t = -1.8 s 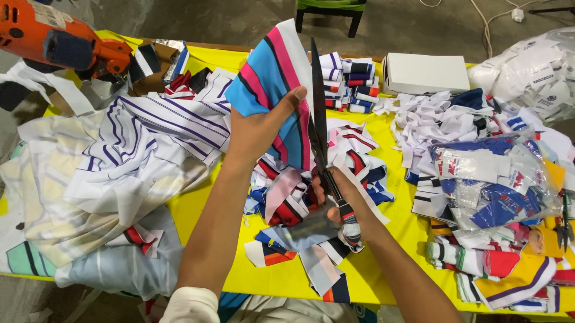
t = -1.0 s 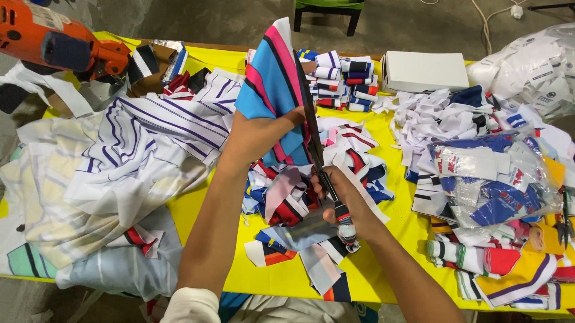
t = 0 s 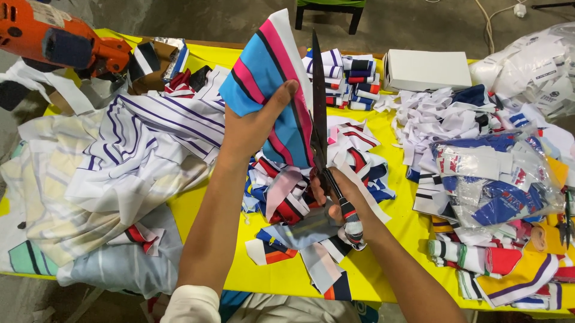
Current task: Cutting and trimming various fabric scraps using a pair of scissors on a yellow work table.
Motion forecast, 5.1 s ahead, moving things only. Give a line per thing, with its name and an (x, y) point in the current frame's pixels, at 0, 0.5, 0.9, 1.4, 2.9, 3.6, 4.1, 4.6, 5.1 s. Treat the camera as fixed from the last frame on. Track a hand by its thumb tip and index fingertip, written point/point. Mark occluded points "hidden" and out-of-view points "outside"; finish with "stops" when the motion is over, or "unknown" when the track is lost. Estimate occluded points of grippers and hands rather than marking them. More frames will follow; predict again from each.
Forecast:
blue, pink and white striped fabric piece: (270, 83) (271, 79) (270, 79) (265, 78) (264, 81) (237, 103) (249, 101) (256, 114) (269, 106)
large black scissors with fabric-wrapped handle: (322, 156) (320, 153) (318, 154) (316, 155) (316, 155) (320, 165) (336, 156) stops
left hand: (294, 89)/(287, 73) (288, 84)/(279, 59) (289, 86)/(281, 67) (284, 84)/(278, 64) (284, 90)/(273, 63) (206, 51)/(216, 50) (215, 65)/(246, 64) (239, 71)/(254, 72) (246, 64)/(272, 76)
right hand: (326, 211)/(313, 187) (313, 203)/(317, 188) (311, 201)/(316, 191) (310, 200)/(316, 196) (313, 191)/(323, 198) (334, 195)/(330, 206) (346, 187)/(338, 198) (356, 190)/(337, 197) (358, 196)/(335, 199)

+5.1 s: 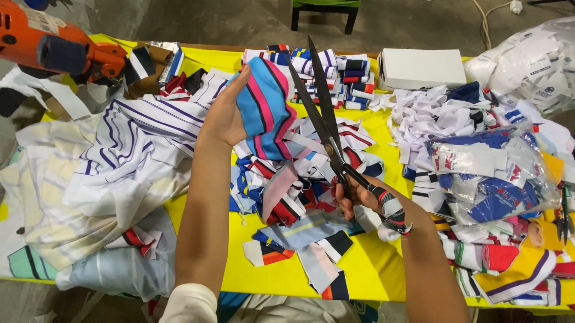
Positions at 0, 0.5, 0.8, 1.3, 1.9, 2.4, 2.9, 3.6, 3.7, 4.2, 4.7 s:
blue, pink and white striped fabric piece: (265, 108) (251, 101) (245, 94) (232, 86) (224, 85) (217, 78) (231, 78) (261, 81) (261, 78) (257, 72) (260, 73)
large black scissors with fabric-wrapped handle: (334, 154) (328, 160) (325, 168) (321, 171) (320, 172) (316, 175) (310, 167) (303, 151) (304, 149) (309, 151) (312, 151)
left hand: (241, 66)/(268, 78) (241, 70)/(251, 63) (243, 73)/(240, 54) (247, 76)/(218, 56) (239, 76)/(213, 45) (227, 66)/(204, 28) (255, 73)/(231, 37) (289, 100)/(258, 53) (285, 96)/(257, 51) (288, 94)/(237, 55) (289, 101)/(251, 59)
right hand: (356, 195)/(333, 198) (351, 203)/(331, 205) (355, 207)/(336, 206) (355, 214)/(330, 210) (355, 218)/(329, 213) (355, 222)/(333, 220) (336, 215)/(315, 210) (301, 196)/(293, 185) (302, 197)/(295, 187) (313, 202)/(306, 186) (314, 204)/(313, 191)

